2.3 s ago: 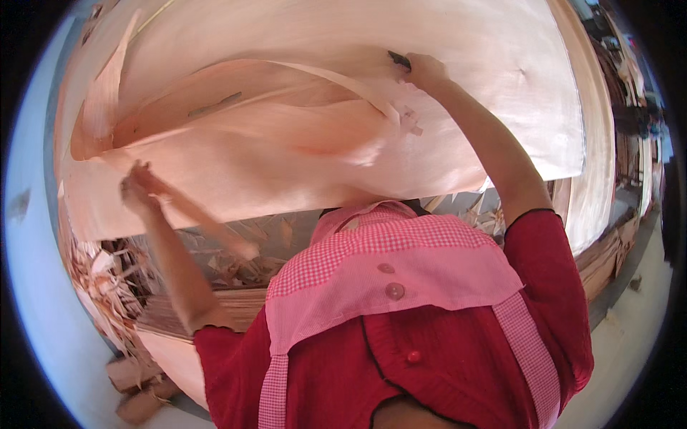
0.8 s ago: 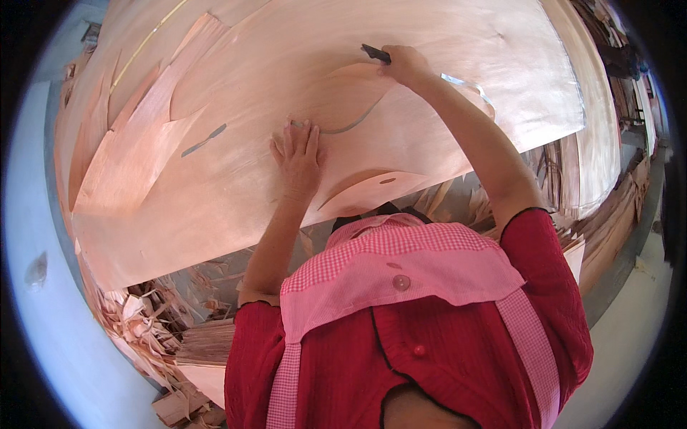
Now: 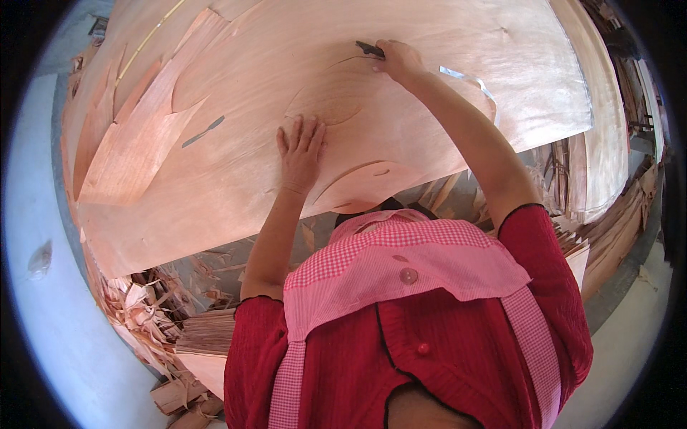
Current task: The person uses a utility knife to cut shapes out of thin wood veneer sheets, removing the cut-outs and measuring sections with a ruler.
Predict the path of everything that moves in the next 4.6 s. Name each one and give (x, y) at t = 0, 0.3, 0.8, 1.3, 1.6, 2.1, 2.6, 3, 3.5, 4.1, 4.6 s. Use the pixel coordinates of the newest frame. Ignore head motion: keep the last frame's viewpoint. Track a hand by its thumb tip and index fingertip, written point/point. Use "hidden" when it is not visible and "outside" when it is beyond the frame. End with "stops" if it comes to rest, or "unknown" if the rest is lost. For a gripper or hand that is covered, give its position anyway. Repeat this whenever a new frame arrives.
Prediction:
black utility knife: (374, 49) (412, 37) (463, 61) (433, 74) (424, 84) (397, 86) (326, 113) (336, 121) (364, 75) (369, 79) (403, 101)
long white tape strip: (474, 84) (474, 84) (489, 117) (449, 102) (442, 123) (421, 130) (312, 128) (316, 130) (388, 140) (384, 135) (407, 136)
left hand: (325, 145)/(323, 124) (323, 143)/(325, 124) (401, 102)/(396, 70) (405, 99)/(398, 66) (405, 96)/(403, 67) (313, 128)/(305, 105) (298, 122)/(291, 107) (290, 123)/(289, 106) (334, 86)/(337, 64) (325, 74)/(320, 56) (342, 89)/(341, 72)
right hand: (376, 66)/(381, 53) (403, 47)/(411, 45) (459, 76)/(470, 75) (413, 66)/(411, 72) (404, 75)/(406, 85) (385, 103)/(388, 103) (302, 114)/(310, 122) (320, 130)/(328, 137) (340, 71)/(344, 77) (345, 73)/(347, 78) (379, 104)/(383, 108)

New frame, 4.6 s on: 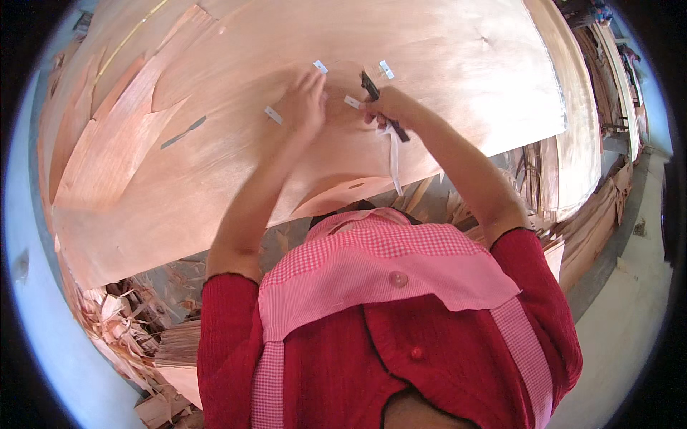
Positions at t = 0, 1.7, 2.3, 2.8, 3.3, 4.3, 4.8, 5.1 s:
black utility knife: (383, 105) (314, 111) (321, 109) (379, 38) (596, 242) (361, 166) (302, 116) (315, 111)
leaf-shaped veneer cut-out with holes: (343, 193) (246, 161) (248, 161) (250, 104) (260, 32) stops
long white tape strip: (389, 139) (363, 134) (363, 134) (363, 134) (532, 232) (361, 199) (324, 173) (329, 161)
left hand: (325, 92)/(324, 76) (199, 174)/(208, 178) (204, 194)/(206, 193) (252, 134)/(257, 135) (276, 120)/(275, 119) (275, 124)/(270, 120) (277, 138)/(279, 118) (259, 147)/(264, 129)
right hand: (360, 108)/(364, 112) (294, 128)/(303, 118) (301, 118)/(309, 111) (357, 18)/(364, 20) (580, 204)/(581, 195) (339, 166)/(339, 168) (286, 121)/(295, 127) (299, 132)/(309, 129)

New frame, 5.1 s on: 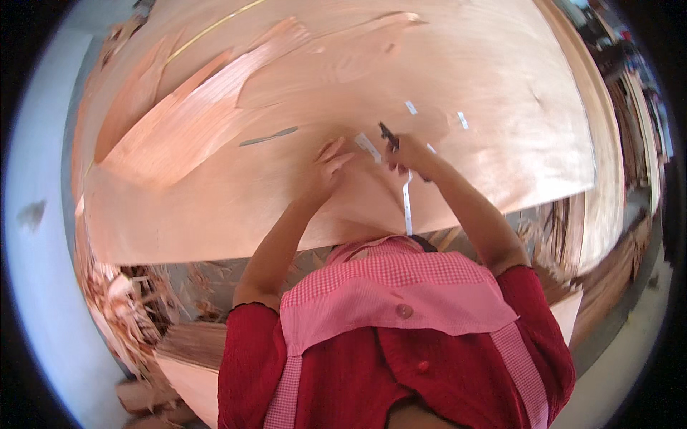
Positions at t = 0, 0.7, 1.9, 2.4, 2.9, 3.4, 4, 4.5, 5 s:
black utility knife: (397, 146) (392, 73) (221, 148) (193, 151) (214, 136) (189, 135) (189, 122) (220, 80) (215, 138)
long veneer offcut sheet: (188, 123) (176, 85) (151, 113) stops
leaf-shaped veneer cut-out with holes: (363, 56) (363, 56) (170, 149) (182, 148) (191, 144) (174, 148) (185, 136) (195, 91) (194, 87)
long white tape strip: (408, 193) (390, 180) (390, 180) (390, 180) hidden hidden hidden hidden hidden
left hand: (340, 168)/(348, 152) (157, 105)/(158, 86) (173, 153)/(173, 150) (180, 157)/(174, 147) (192, 151)/(176, 144) (193, 149)/(163, 150) (196, 151)/(193, 146) stops
right hand: (381, 162)/(388, 161) (390, 76)/(389, 61) (216, 157)/(219, 152) (193, 154)/(192, 148) (210, 140)/(205, 138) (187, 139)/(185, 143) (190, 134)/(199, 123) (200, 90)/(210, 88) (216, 142)/(221, 135)

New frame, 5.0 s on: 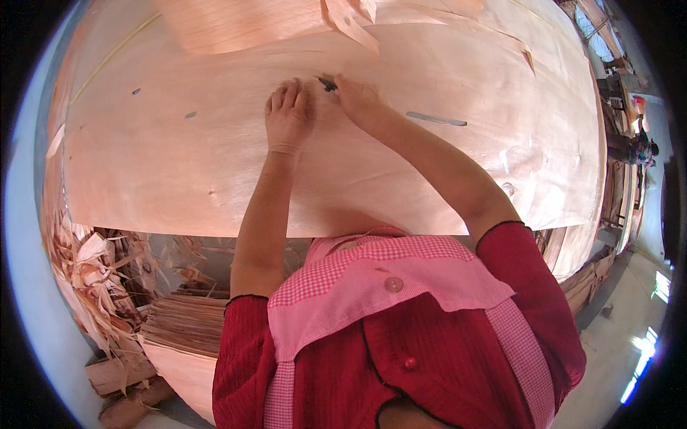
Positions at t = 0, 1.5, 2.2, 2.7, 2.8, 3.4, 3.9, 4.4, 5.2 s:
black utility knife: (333, 87) (496, 178) (354, 109) (318, 90) (309, 98) (416, 137) (547, 195) (534, 133) (462, 128)
long veneer offcut sheet: (258, 21) (258, 21) (258, 21) (258, 21) (258, 21) (258, 21) (258, 21) outside (296, 111)
leaf-shaped veneer cut-out with holes: (350, 19) (350, 19) (350, 19) (350, 19) (350, 19) (350, 19) (325, 122) (364, 128) hidden
long white tape strip: hidden (502, 205) (340, 140) (318, 127) (300, 130) (376, 150) (536, 195) (525, 186) (525, 186)
left hand: (309, 98)/(305, 87) (291, 98)/(290, 87) (311, 101)/(323, 85) (286, 104)/(293, 85) (281, 99)/(285, 79) (297, 98)/(313, 84) (370, 58)/(374, 44) outside (228, 109)/(233, 92)
right hand: (335, 93)/(341, 86) (488, 182)/(498, 185) (333, 97)/(331, 104) (301, 97)/(301, 103) (289, 90)/(290, 96) (402, 123)/(399, 130) (543, 198)/(543, 199) (527, 128)/(529, 117) (460, 130)/(459, 119)

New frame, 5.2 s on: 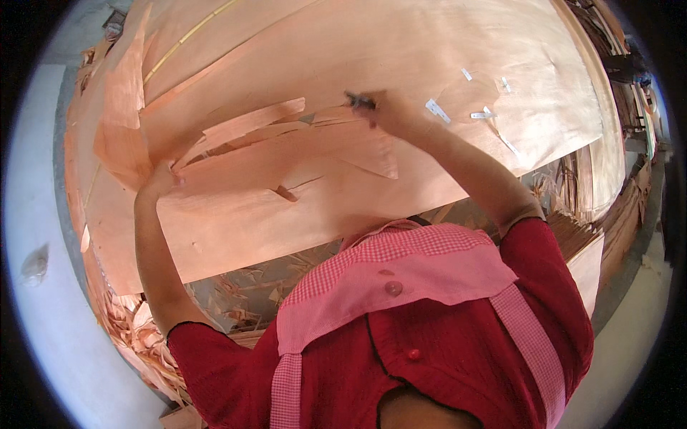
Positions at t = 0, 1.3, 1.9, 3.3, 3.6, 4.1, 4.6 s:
black utility knife: (364, 102) (308, 125) (333, 96) (392, 36) (381, 161) (485, 105) (399, 106)
long veneer offcut sheet: (236, 156) (242, 157) (241, 167) (236, 152) (237, 153) (240, 153) (101, 147)
long white tape strip: (494, 127) (494, 127) (494, 127) (494, 127) (494, 127) (495, 127) (393, 123)
left hand: (180, 180)/(181, 165) (295, 124)/(272, 116) (315, 115)/(259, 122) (325, 120)/(323, 108) (336, 116)/(325, 107) (350, 113)/(358, 98) (368, 110)/(375, 93)
right hand: (362, 106)/(357, 96) (323, 127)/(312, 119) (350, 92)/(324, 87) (378, 56)/(388, 42) (385, 158)/(379, 150) (481, 113)/(491, 117) (380, 101)/(383, 107)

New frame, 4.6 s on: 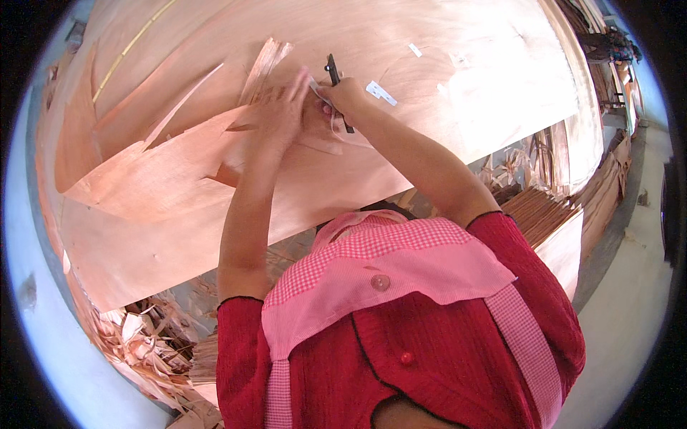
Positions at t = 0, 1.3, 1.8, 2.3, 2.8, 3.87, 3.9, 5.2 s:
black utility knife: (339, 92) (299, 177) (298, 181) (295, 177) (250, 116) (184, 211) (185, 213) (154, 220)
long veneer offcut sheet: (177, 166) (177, 166) (177, 166) (177, 166) (177, 166) (68, 196) (67, 198) (109, 243)
long white tape strip: (331, 113) (279, 173) (279, 173) (280, 183) (257, 156) (188, 221) (189, 219) (166, 221)
left hand: (305, 102)/(311, 82) (217, 140)/(215, 125) (216, 164)/(214, 146) (230, 137)/(230, 121) (230, 142)/(225, 125) (76, 224)/(68, 213) (70, 222)/(62, 212) (139, 224)/(127, 208)
right hand: (318, 90)/(321, 96) (276, 176)/(281, 176) (277, 176)/(280, 173) (273, 171)/(277, 170) (236, 125)/(243, 130) (194, 212)/(192, 203) (194, 209)/(190, 201) (149, 225)/(154, 213)

